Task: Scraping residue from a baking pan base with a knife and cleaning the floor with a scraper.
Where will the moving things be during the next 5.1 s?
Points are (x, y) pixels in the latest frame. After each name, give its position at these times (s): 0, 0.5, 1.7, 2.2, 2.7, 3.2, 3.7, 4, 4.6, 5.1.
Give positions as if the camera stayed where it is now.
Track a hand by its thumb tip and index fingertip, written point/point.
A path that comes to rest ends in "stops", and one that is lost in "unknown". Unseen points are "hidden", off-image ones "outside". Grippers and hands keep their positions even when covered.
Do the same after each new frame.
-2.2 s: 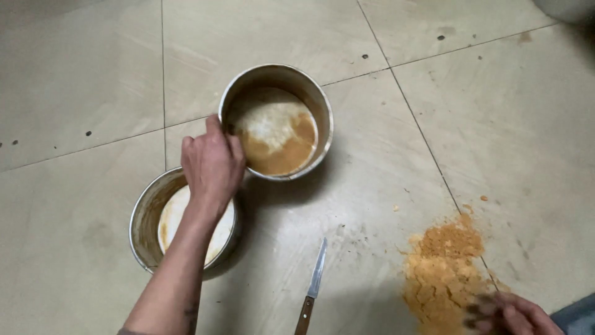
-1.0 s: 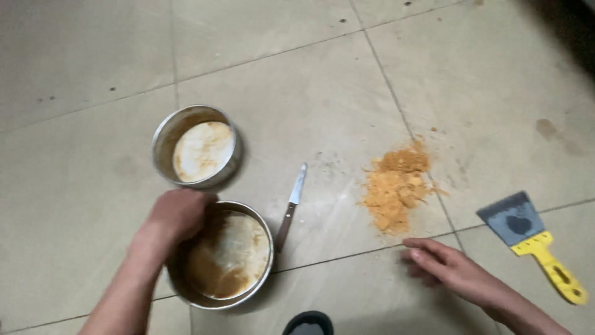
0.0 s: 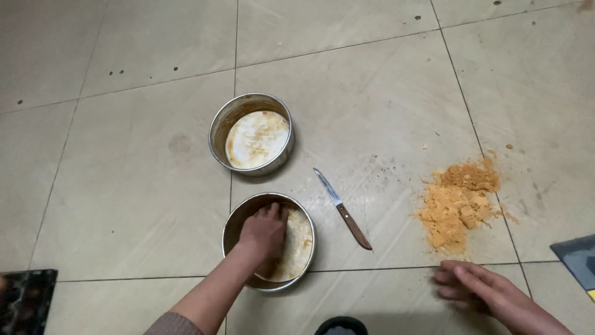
round metal baking pan with brown residue: (270, 242) (270, 242) (243, 189) (225, 97) (245, 106) stops
knife with wooden handle: (340, 207) (340, 207) (340, 207) (340, 207) (340, 207) (332, 209) (344, 177) (346, 158) (343, 162) (340, 165)
scraper with yellow handle: (582, 270) (582, 270) (582, 270) (582, 270) (582, 270) outside (563, 234) (591, 165) (486, 195) (492, 121)
pile of orange crumbs: (456, 203) (456, 203) (456, 203) (456, 203) (456, 203) (456, 203) (456, 203) (456, 203) (444, 210) (437, 234)
left hand: (277, 240)/(285, 213) (293, 267)/(307, 223) (267, 218)/(263, 210) (244, 131)/(246, 123) (284, 150)/(287, 128) (337, 238)/(352, 232) (344, 209)/(344, 197) (337, 197)/(345, 180) (332, 204)/(341, 188) (325, 210)/(337, 193)
right hand: (456, 267)/(438, 268) (460, 267)/(437, 270) (528, 272)/(499, 269) (511, 267)/(486, 265) (547, 269)/(549, 259) outside (572, 273)/(581, 265) outside (518, 224)/(500, 217) (513, 147)/(515, 144)

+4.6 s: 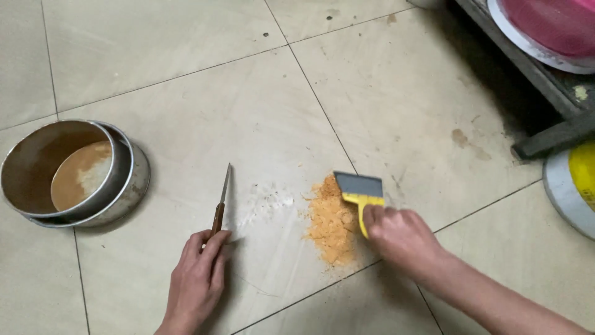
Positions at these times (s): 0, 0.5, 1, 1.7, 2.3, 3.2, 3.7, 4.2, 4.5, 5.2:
knife with wooden handle: (221, 205) (219, 209) (212, 209) (184, 231) (187, 233) (187, 233) (240, 224) (441, 240) (441, 255) (408, 246)
scraper with yellow handle: (362, 197) (349, 129) (335, 208) (317, 241) (278, 233) (87, 309) (62, 290) (214, 216) (203, 182) (280, 214)
pile of orange crumbs: (333, 221) (333, 248) (327, 253) (327, 267) (337, 254) stops
left hand: (221, 255)/(228, 233) (217, 262)/(225, 238) (214, 260)/(219, 240) (186, 286)/(191, 259) (267, 238)/(278, 205) (101, 286)/(93, 265) (68, 302)/(43, 282) (204, 228)/(212, 190) (193, 195)/(192, 180) (263, 219)/(272, 194)
right hand: (391, 217)/(377, 214) (370, 148)/(371, 145) (371, 230)/(353, 214) (354, 249)/(344, 253) (325, 269)/(305, 240) (207, 252)/(198, 244) (252, 255)/(252, 244) (431, 261)/(430, 269) (443, 275)/(428, 297) (405, 280)/(413, 287)

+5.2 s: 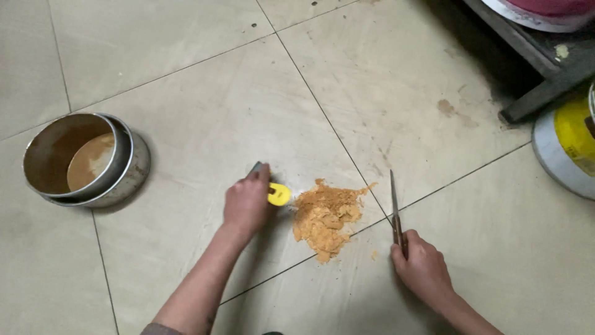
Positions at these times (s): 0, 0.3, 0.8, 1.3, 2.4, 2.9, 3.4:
knife with wooden handle: (396, 215) (380, 223) (461, 235) (481, 235) (357, 228) (327, 247) (353, 232)
scraper with yellow handle: (271, 189) (315, 194) (364, 175) (393, 105) (255, 203) (284, 231) (269, 230)
pile of orange crumbs: (326, 218) (329, 222) (316, 232) (316, 232) (316, 232) (314, 237) (314, 237)
left hand: (258, 196)/(265, 173) (306, 191)/(325, 173) (350, 181)/(377, 173) (380, 116)/(400, 103) (250, 219)/(267, 195) (293, 231)/(287, 217) (279, 225)/(287, 226)
right hand: (395, 247)/(403, 253) (388, 259)/(394, 263) (452, 270)/(449, 276) (468, 270)/(465, 271) (355, 262)/(365, 265) (328, 279)/(337, 274) (353, 267)/(361, 270)

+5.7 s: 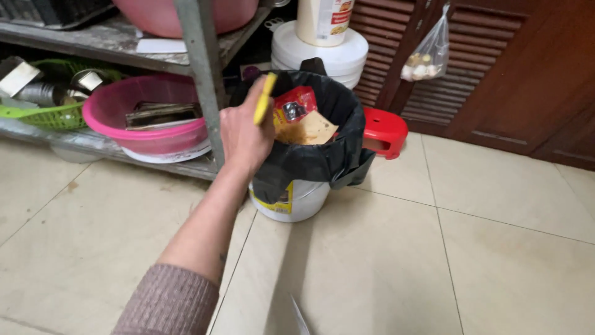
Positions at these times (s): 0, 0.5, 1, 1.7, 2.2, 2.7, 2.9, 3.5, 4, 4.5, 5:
knife with wooden handle: hidden outside outside outside (252, 322) (251, 323) (245, 330) outside outside outside outside
scraper with yellow handle: (264, 100) (100, 324) outside outside outside outside outside outside outside outside outside
left hand: (269, 103)/(266, 78) (104, 334)/(115, 311) outside outside outside outside outside outside outside outside outside

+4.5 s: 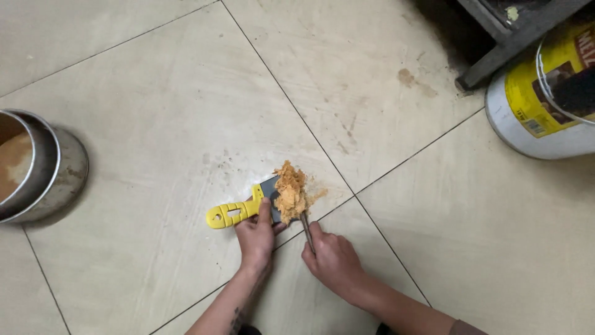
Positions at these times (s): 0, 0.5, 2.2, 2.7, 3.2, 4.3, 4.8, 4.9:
knife with wooden handle: (304, 219) (314, 208) hidden hidden hidden (381, 205) (394, 203) (397, 204)
scraper with yellow handle: (254, 206) (246, 210) outside outside outside (294, 150) (318, 199) (307, 150)
pile of orange crumbs: (290, 193) (282, 196) outside (501, 84) (327, 187) stops
left hand: (268, 198)/(274, 202) (252, 204)/(261, 204) outside outside outside (271, 155)/(286, 134) (298, 193)/(321, 182) (288, 152)/(313, 138)
right hand: (308, 246)/(314, 240) (321, 245)/(331, 244) unknown

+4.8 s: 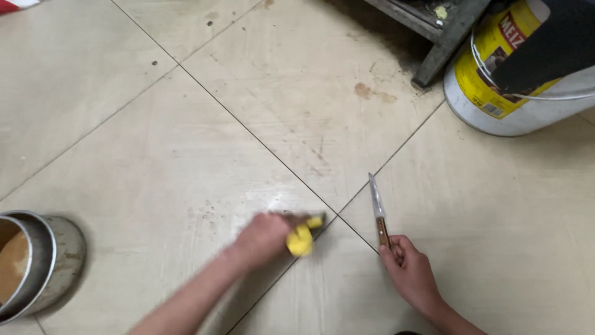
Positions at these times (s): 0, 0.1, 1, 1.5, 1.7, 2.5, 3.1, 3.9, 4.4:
knife with wooden handle: (380, 217) (383, 217) (381, 220) (367, 233) (370, 232) (347, 286) (337, 300) (341, 296) (331, 283)
scraper with yellow handle: (305, 231) (285, 185) (267, 206) (309, 242) (316, 230) (311, 297) (246, 294) (289, 276) (276, 269)
pile of orange crumbs: (295, 228) (295, 228) (295, 228) (295, 228) (295, 228) (325, 289) (311, 283) (326, 269) (314, 257)
left hand: (285, 230)/(304, 214) (267, 191)/(288, 173) (249, 217)/(270, 192) (296, 242)/(312, 231) (302, 233)/(318, 221) (294, 300)/(302, 283) (253, 295)/(255, 306) (298, 275)/(308, 277) (282, 269)/(293, 266)
right hand: (382, 249)/(383, 252) (385, 248)/(385, 251) (384, 253)/(385, 255) (373, 267)/(376, 268) (375, 265)/(377, 265) (348, 319)/(359, 322) (340, 326)/outside (341, 319)/(357, 332) (335, 312)/(350, 321)

